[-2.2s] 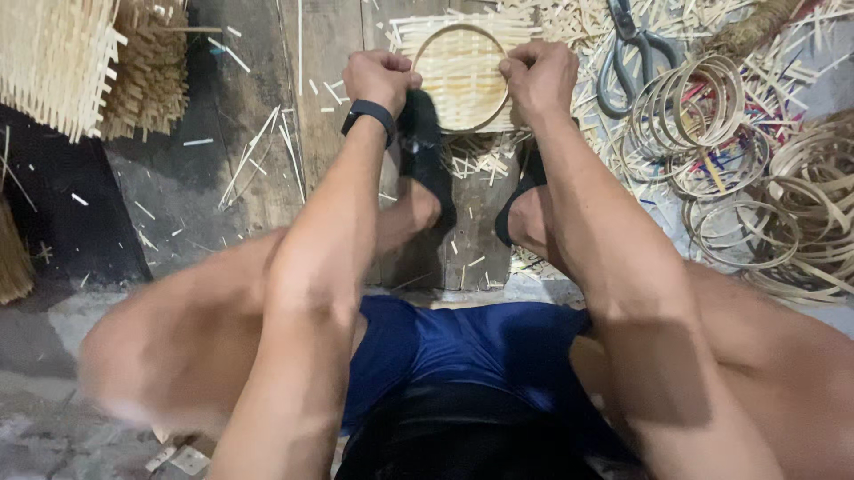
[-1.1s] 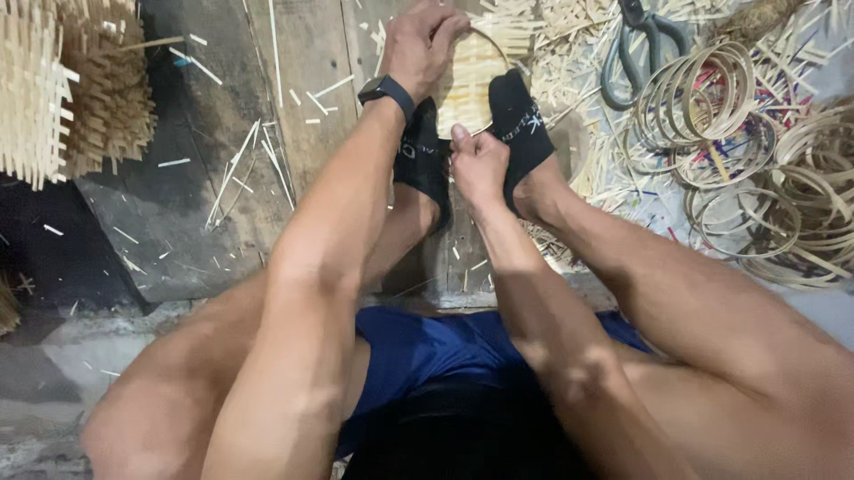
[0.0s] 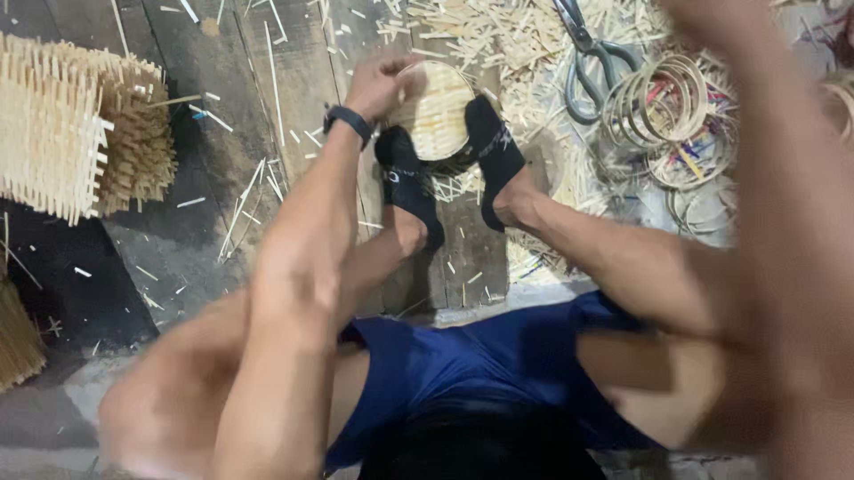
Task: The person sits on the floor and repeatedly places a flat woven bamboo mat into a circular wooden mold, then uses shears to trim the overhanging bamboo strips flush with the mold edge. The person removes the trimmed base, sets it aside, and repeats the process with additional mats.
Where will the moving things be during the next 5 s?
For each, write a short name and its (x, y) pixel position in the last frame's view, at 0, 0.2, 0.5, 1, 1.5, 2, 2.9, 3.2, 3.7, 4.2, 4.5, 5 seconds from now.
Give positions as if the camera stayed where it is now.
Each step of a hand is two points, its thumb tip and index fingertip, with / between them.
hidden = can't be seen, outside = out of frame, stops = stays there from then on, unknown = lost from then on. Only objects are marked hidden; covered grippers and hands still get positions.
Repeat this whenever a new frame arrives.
large metal shears: (583, 44) (583, 44) (575, 33) (582, 64) (510, 91) (515, 87) (521, 86) (513, 89) (503, 84) stops
round wooden mold with block handle: hidden (446, 74) (422, 112) (430, 92) (449, 101) (447, 101) (449, 105) (450, 110) (448, 103) (441, 101) stops
woven bamboo mat: (438, 111) (444, 66) hidden hidden hidden hidden hidden hidden hidden hidden hidden hidden
thin bamboo ring: (435, 111) (443, 68) hidden hidden hidden (445, 101) (445, 106) (448, 110) (446, 103) stops
left hand: (418, 58)/(426, 53) (431, 79)/(433, 66) (417, 169)/(428, 158) (459, 115)/(446, 72) (472, 121)/(430, 75) (466, 120)/(432, 67) (447, 142)/(467, 86) (445, 141)/(479, 100) (467, 129)/(443, 73) (448, 129)/(451, 76) (450, 129)/(450, 72) (445, 126)/(467, 84)

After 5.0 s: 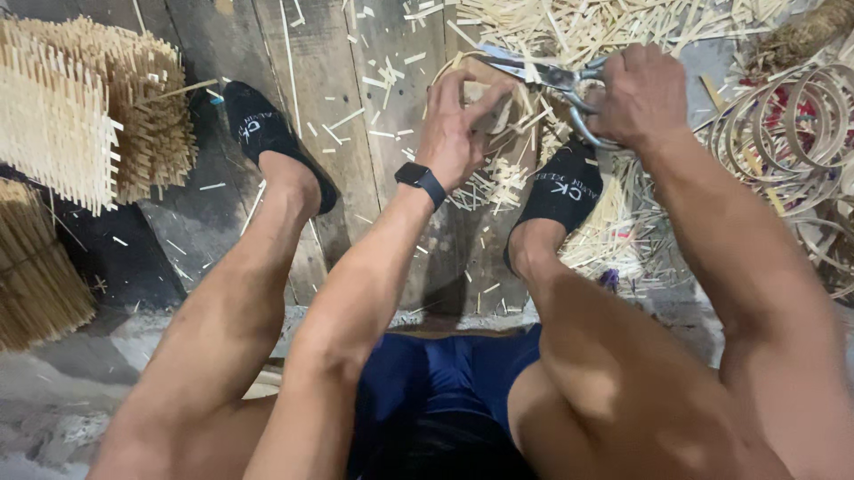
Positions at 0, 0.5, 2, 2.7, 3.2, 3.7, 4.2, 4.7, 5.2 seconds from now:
large metal shears: (555, 77) (661, 34) (666, 20) stops
round wooden mold with block handle: (478, 100) (501, 124) (500, 107) (568, 111) (516, 106) (477, 88) stops
thin bamboo ring: (476, 100) (501, 124) (496, 103) (440, 94) hidden hidden hidden hidden hidden
woven bamboo mat: hidden hidden hidden (18, 97) (18, 97) (8, 103) (4, 83) (49, 88) (30, 103)
left hand: (479, 127)/(508, 83) (465, 76)/(447, 57) (470, 139)/(471, 121) (428, 15)/(429, 22) (483, 73)/(501, 94) (180, 56)/(56, 8) outside (180, 105)/(89, 59) (33, 67)/(28, 49)
right hand: (593, 91)/(622, 75) (647, 102)/(692, 56) (545, 115)/(535, 132) (578, 126)/(565, 109) (551, 116)/(527, 93) (521, 109)/(517, 113) (535, 98)/(526, 108) (537, 102)/(529, 107) (544, 92)/(532, 100)

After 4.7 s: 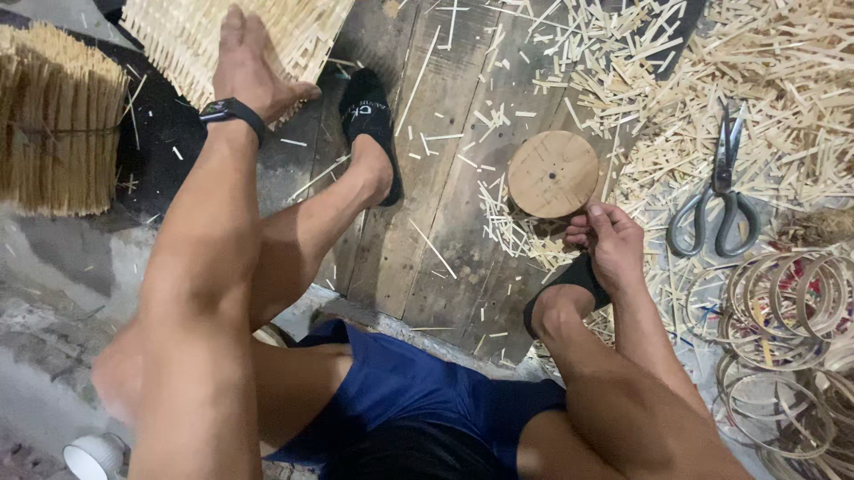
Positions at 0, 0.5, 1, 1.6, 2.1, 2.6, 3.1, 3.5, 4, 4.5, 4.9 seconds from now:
woven bamboo mat: (233, 33) (252, 48) (562, 182) (538, 192) (557, 191) stops
thin bamboo ring: hidden hidden hidden hidden (797, 322) (636, 295) (589, 297) (583, 191) (561, 184) (548, 183) (546, 179)
left hand: (306, 86)/(257, 21) (238, 16)/(245, 3) (515, 205)/(507, 158) (486, 186)/(479, 169) (479, 123)/(474, 104) (616, 219)/(630, 215) (559, 135)/(551, 214) (524, 106)/(538, 132) (536, 110)/(522, 139) (509, 163)/(505, 149) (505, 160)/(499, 157)
right hand: (595, 209)/(585, 210) (607, 204)/(592, 205) (584, 203)/(590, 201) (643, 231)/(656, 224) (795, 327)/(801, 325) (653, 262)/(682, 239) (569, 230)/(592, 230) (705, 173)/(652, 189) (639, 181)/(617, 196) (597, 188)/(605, 181) (596, 186)/(604, 180)

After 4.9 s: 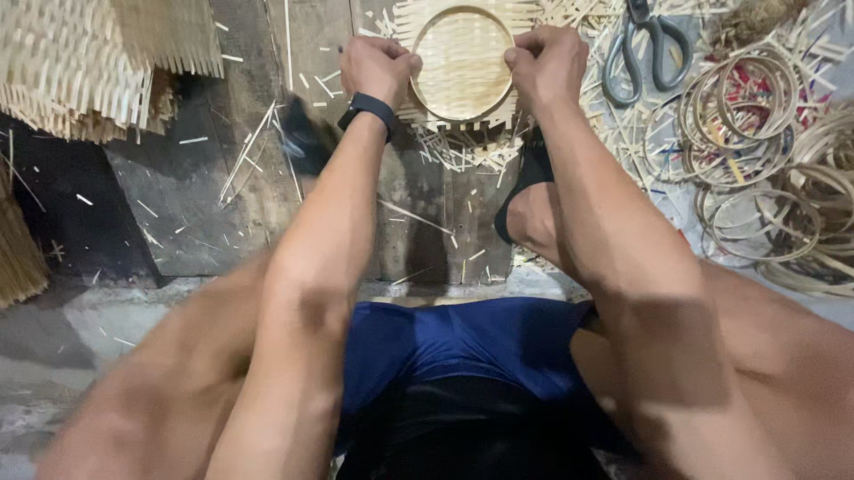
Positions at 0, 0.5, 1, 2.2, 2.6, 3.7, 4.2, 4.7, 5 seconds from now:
large metal shears: (638, 13) (638, 13) (638, 13) (638, 13) (638, 13) (628, 46) (529, 101) (563, 69) (561, 57)
round wooden mold with block handle: hidden hidden hidden hidden hidden (469, 46) (468, 49) (488, 53) (490, 55)
thin bamboo ring: (462, 64) (468, 63) (468, 68) (473, 73) (473, 79) hidden hidden hidden (486, 54)
left hand: (412, 60)/(405, 59) (420, 59)/(410, 54) (419, 65)/(411, 59) (473, 3)/(468, 8) outside/(463, 26) (491, 71)/(462, 3) (483, 80)/(450, 22) (501, 88)/(480, 27) (501, 89)/(478, 27)
right hand: (513, 50)/(521, 41) (514, 48)/(523, 40) (514, 51)/(523, 47) (482, 96)/(479, 124) (497, 32)/(505, 58) (613, 94)/(623, 80) (511, 126)/(520, 144) (575, 99)/(608, 76) (579, 85)/(611, 63)

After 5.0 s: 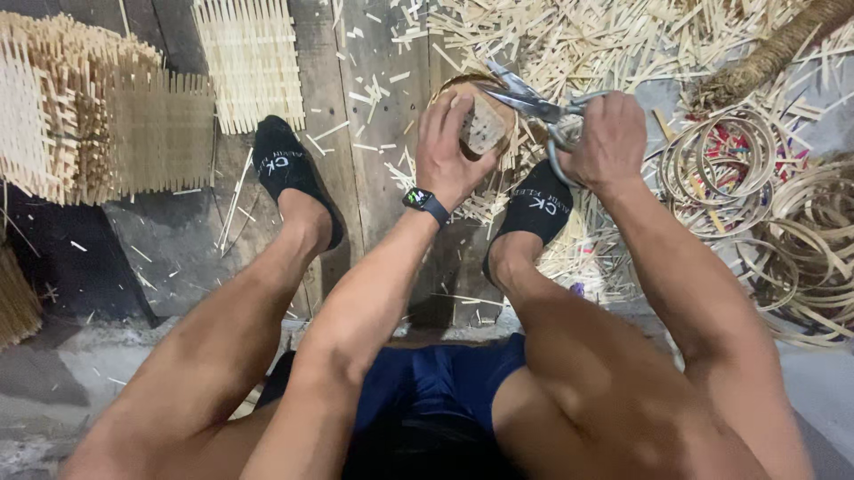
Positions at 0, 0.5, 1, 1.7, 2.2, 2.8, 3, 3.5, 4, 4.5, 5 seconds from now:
large metal shears: (547, 112) (549, 113) (540, 105) (542, 107) (536, 107) (536, 113) (538, 111) (527, 114) (532, 119) (542, 125) (623, 91)
round wooden mold with block handle: (476, 119) (467, 123) (462, 118) (464, 126) (462, 126) (459, 129) (460, 128) (465, 133) (460, 138) (471, 142) (470, 147)
thin bamboo ring: (472, 117) (463, 121) (459, 118) (460, 126) (459, 125) (458, 129) (458, 128) (461, 133) (456, 136) (469, 141) (470, 146)
left hand: (488, 149)/(464, 94) (478, 155)/(473, 97) (472, 149)/(461, 94) (455, 162)/(474, 107) (482, 154)/(456, 100) (470, 161)/(449, 96) (469, 154)/(448, 100) (469, 162)/(475, 113) (458, 165)/(479, 129) (486, 165)/(463, 113) (453, 104)/(445, 104)
right hand: (565, 140)/(596, 121) (570, 143)/(605, 120) (562, 135)/(588, 112) (562, 132)/(596, 108) (552, 136)/(587, 106) (571, 133)/(587, 120) (560, 135)/(592, 117) (555, 139)/(580, 112) (557, 134)/(575, 118) (562, 149)/(594, 130) (603, 138)/(653, 98)

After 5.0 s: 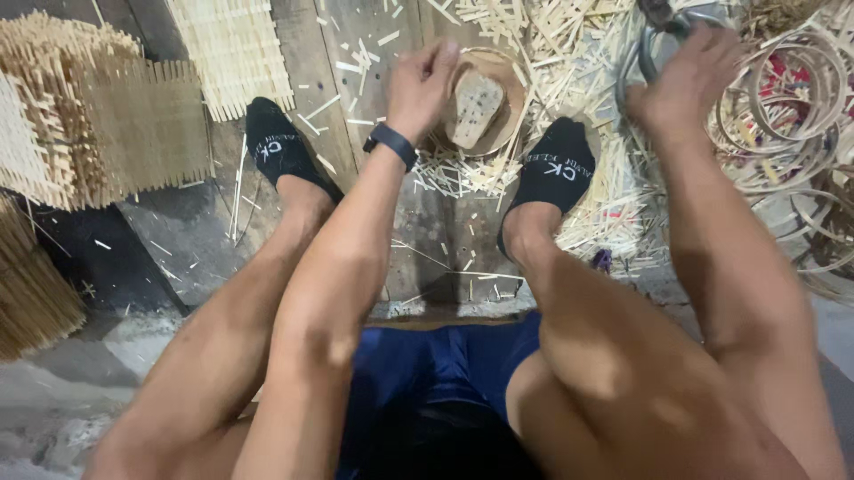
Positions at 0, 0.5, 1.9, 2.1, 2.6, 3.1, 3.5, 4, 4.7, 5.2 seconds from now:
large metal shears: (660, 16) outside stops
round wooden mold with block handle: (480, 104) (485, 127) (497, 109) (513, 110) (542, 90) (462, 82) (461, 64) hidden hidden hidden
thin bamboo ring: (480, 103) (484, 120) hidden (448, 102) hidden hidden hidden hidden hidden hidden
woven bamboo mat: (231, 53) (231, 53) (231, 53) (231, 53) (231, 53) (231, 53) (204, 1) (438, 78) (448, 79) (450, 83)
left hand: (458, 56)/(449, 57) (475, 82)/(471, 74) (469, 66)/(473, 69) (425, 48)/(425, 53) outside (392, 39)/(361, 28) (297, 41)/(268, 21) (441, 157)/(461, 122) (406, 94)/(389, 85) (451, 146)/(452, 144)
right hand: (637, 79)/(700, 21) (514, 97)/(521, 93) (484, 121)/(498, 98) (512, 113)/(521, 81) (553, 86)/(558, 69) (502, 86)/(500, 98) (500, 73)/(492, 89) (510, 70)/(519, 60) (501, 80)/(515, 56) (497, 83)/(514, 62)

